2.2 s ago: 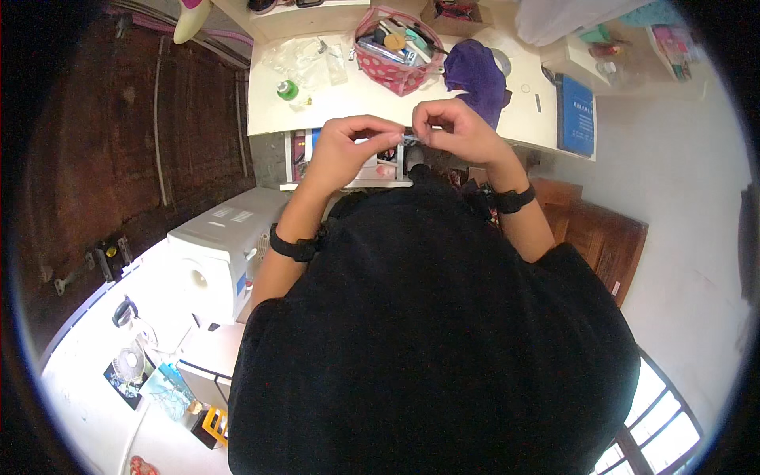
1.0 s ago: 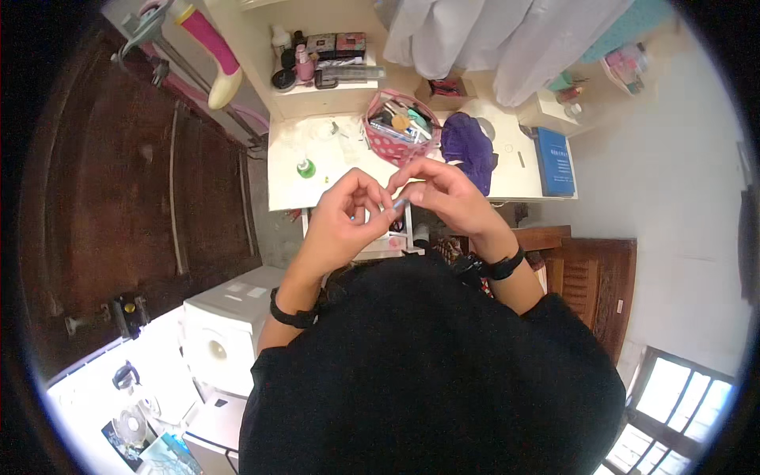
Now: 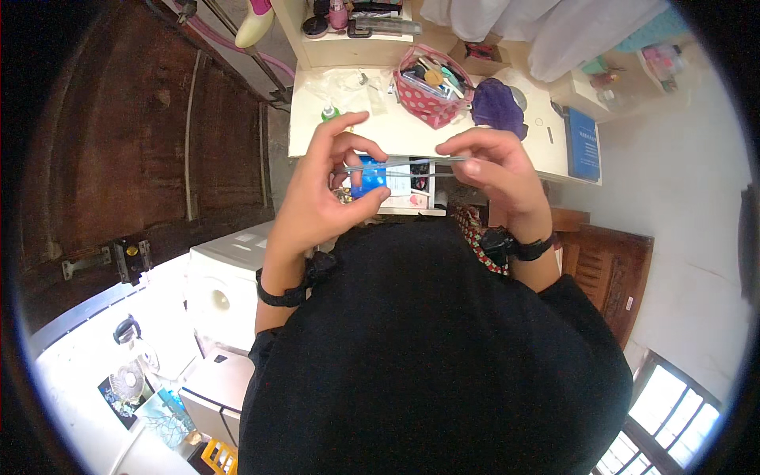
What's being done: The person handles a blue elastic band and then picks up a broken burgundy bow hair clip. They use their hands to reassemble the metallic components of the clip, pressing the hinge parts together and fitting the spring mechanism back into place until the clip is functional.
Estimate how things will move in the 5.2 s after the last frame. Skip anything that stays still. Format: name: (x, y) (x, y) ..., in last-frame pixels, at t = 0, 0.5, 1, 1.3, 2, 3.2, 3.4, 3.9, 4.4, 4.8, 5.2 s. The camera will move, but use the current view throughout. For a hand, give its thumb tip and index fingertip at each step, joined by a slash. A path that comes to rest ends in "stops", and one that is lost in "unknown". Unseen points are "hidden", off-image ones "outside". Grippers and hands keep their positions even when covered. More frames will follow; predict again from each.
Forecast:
blue elastic band: (410, 165) (426, 157) (442, 161) (439, 170) (438, 187) (407, 158) (394, 169) (383, 157) (407, 170) (406, 163) (407, 152)
left hand: (388, 193)/(372, 123) (386, 181)/(369, 102) (364, 172)/(370, 138) (362, 183)/(354, 168) (402, 199)/(399, 184) (331, 132)/(347, 148) (324, 151)/(351, 130) (358, 161)/(357, 114) (398, 201)/(381, 77) (387, 216)/(400, 87) (346, 208)/(373, 81)
right hand: (463, 166)/(442, 148) (532, 159)/(506, 130) (557, 139)/(541, 136) (551, 137)/(535, 139) (485, 175)/(468, 150) (473, 163)/(461, 146) (466, 160)/(460, 150) (459, 153)/(445, 141) (440, 163)/(423, 146) (432, 170)/(412, 166) (516, 149)/(441, 96)

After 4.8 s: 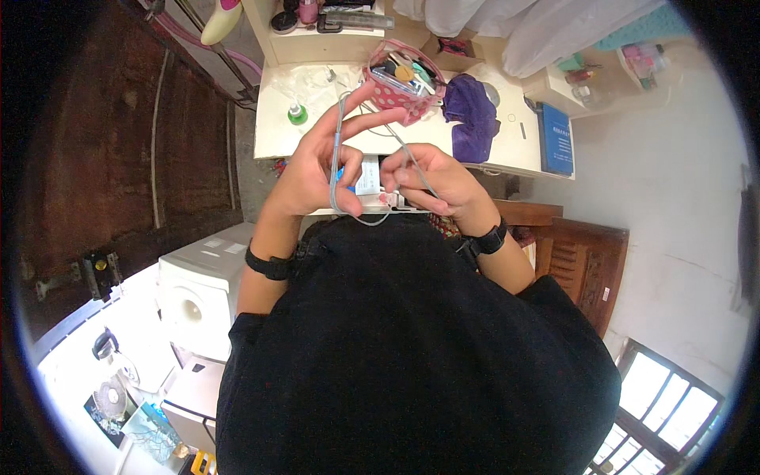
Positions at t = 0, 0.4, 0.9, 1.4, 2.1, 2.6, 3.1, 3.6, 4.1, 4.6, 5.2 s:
blue elastic band: (374, 164) (376, 153) (403, 158) (378, 186) (380, 160) (373, 172) (372, 177) (373, 192) (367, 195) (356, 170) (348, 162)
left hand: (355, 224)/(368, 84) (311, 217)/(340, 78) (352, 259)/(381, 103) (356, 243)/(344, 120) (348, 167)/(344, 163) (344, 182)/(335, 180) (345, 186)/(337, 187) (345, 197)/(338, 196) (339, 200)/(332, 199) (347, 204)/(336, 173) (322, 165)/(313, 132)
right hand: (401, 170)/(380, 167) (492, 148)/(412, 93) (440, 122)/(489, 68) (408, 255)/(394, 118) (411, 164)/(413, 157) (406, 172)/(409, 167) (400, 180)/(405, 177) (401, 198)/(408, 197) (389, 199)/(401, 197) (385, 193)/(388, 150) (380, 192)/(383, 145)

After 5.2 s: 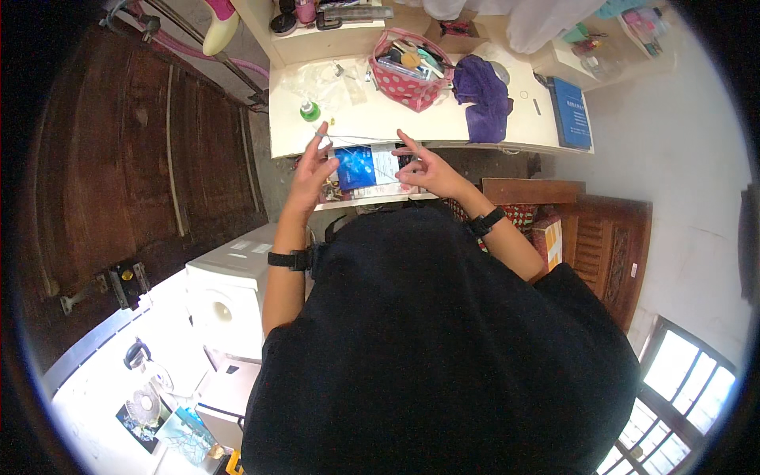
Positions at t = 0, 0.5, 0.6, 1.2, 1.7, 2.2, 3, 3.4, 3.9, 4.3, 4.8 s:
blue elastic band: (365, 152) (360, 129) (368, 140) (363, 157) (363, 156) (372, 163) (375, 147) (395, 150) (383, 161) (381, 175) (378, 176)
left hand: (339, 157)/(327, 126) (346, 141)/(351, 143) (358, 147)/(361, 155) (361, 155)/(362, 164) (319, 130)/(314, 157) (330, 141)/(322, 174) (334, 134)/(334, 138) (349, 124)/(351, 154) (357, 157)/(352, 169) (352, 183)/(351, 180) (350, 185)/(349, 182)
right hand: (400, 179)/(399, 133) (403, 138)/(394, 125) (392, 143)/(381, 121) (369, 166)/(362, 148) (400, 138)/(412, 153) (412, 133)/(420, 148) (417, 122)/(426, 143) (421, 117)/(424, 130) (411, 147)/(413, 154) (409, 174)/(406, 172) (409, 167)/(404, 164)

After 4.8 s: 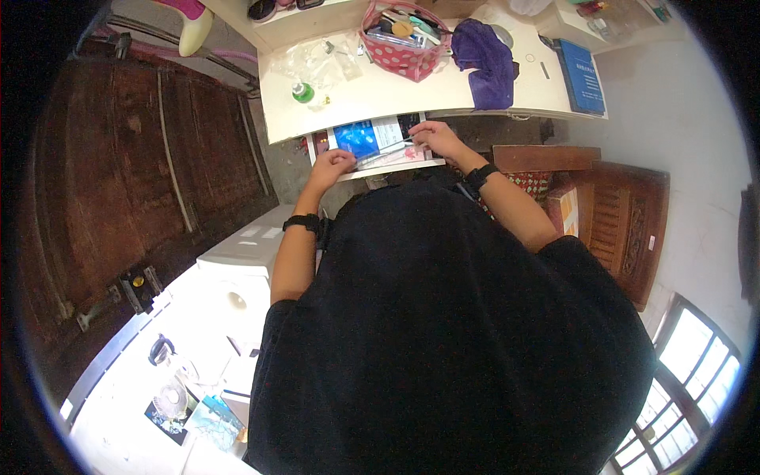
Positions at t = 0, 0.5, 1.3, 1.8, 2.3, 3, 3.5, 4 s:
blue elastic band: (382, 150) (378, 125) (367, 100) (348, 91) (384, 58) (372, 56) (400, 45) (369, 57)
left hand: (354, 162)/(353, 158) (345, 134)/(347, 138) (304, 93)/(311, 71) (285, 68)/(301, 57) (286, 82)/(315, 58) (247, 90)/(291, 45) (281, 70)/(285, 35) (281, 78)/(270, 43)
right hand: (413, 138)/(409, 136) (427, 105)/(420, 98) (414, 122)/(416, 128) (408, 130)/(403, 120) (475, 36)/(464, 29) (482, 44)/(468, 41) (486, 43)/(514, 4) (502, 70)/(474, 57)

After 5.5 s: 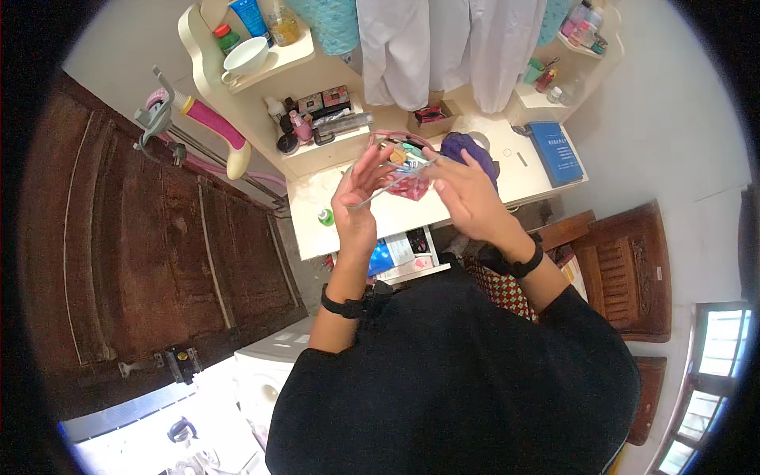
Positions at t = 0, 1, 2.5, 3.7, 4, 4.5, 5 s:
blue elastic band: (392, 184) (405, 196) (423, 223) (393, 266) (392, 277) (389, 279) (386, 289)
left hand: (344, 195)/(376, 148) (401, 238)/(391, 138) (386, 233)/(388, 222) (385, 256)/(387, 260) (384, 274)/(384, 274) (378, 284)/(372, 283) (390, 290)/(367, 291)
right hand: (438, 187)/(428, 174) (408, 195)/(397, 167) (412, 264)/(406, 183) (396, 272)/(398, 270) (402, 278)/(405, 277) (415, 262)/(414, 261) (514, 170)/(516, 168)

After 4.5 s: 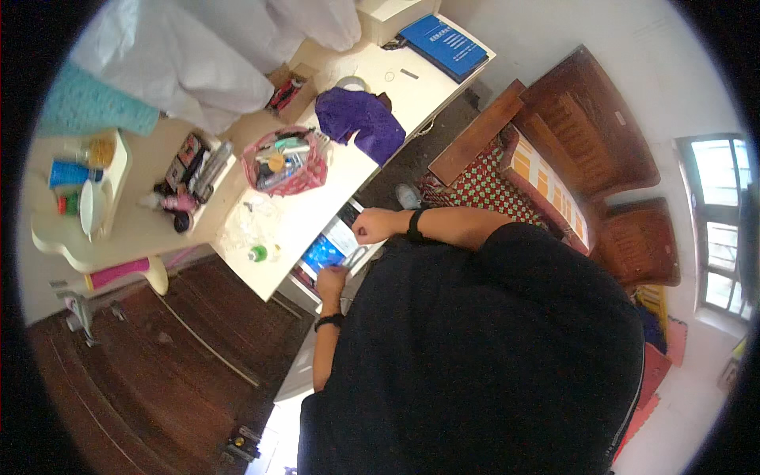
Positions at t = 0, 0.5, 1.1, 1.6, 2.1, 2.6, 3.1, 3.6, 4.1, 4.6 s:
small flat metal strip: (408, 74) (413, 75) (406, 84) (435, 99) (441, 97) (425, 96) (423, 100) (426, 102) (424, 89) (414, 96)
left hand: (347, 267)/(342, 268) (359, 268)/(341, 279) (410, 105)/(401, 91) (430, 131)/(416, 110) (424, 136)/(414, 111) (422, 142)/(411, 109) (422, 144)/(412, 109) (420, 144)/(412, 109) (422, 138)/(415, 113) (419, 142)/(419, 116)
right hand: (362, 237)/(362, 235) (413, 88)/(415, 85) (411, 91)/(409, 85) (437, 113)/(450, 110) (441, 110)/(446, 107) (429, 104)/(429, 104) (436, 112)/(424, 107) (438, 114)/(428, 107) (428, 97)/(427, 94) (420, 102)/(420, 100)

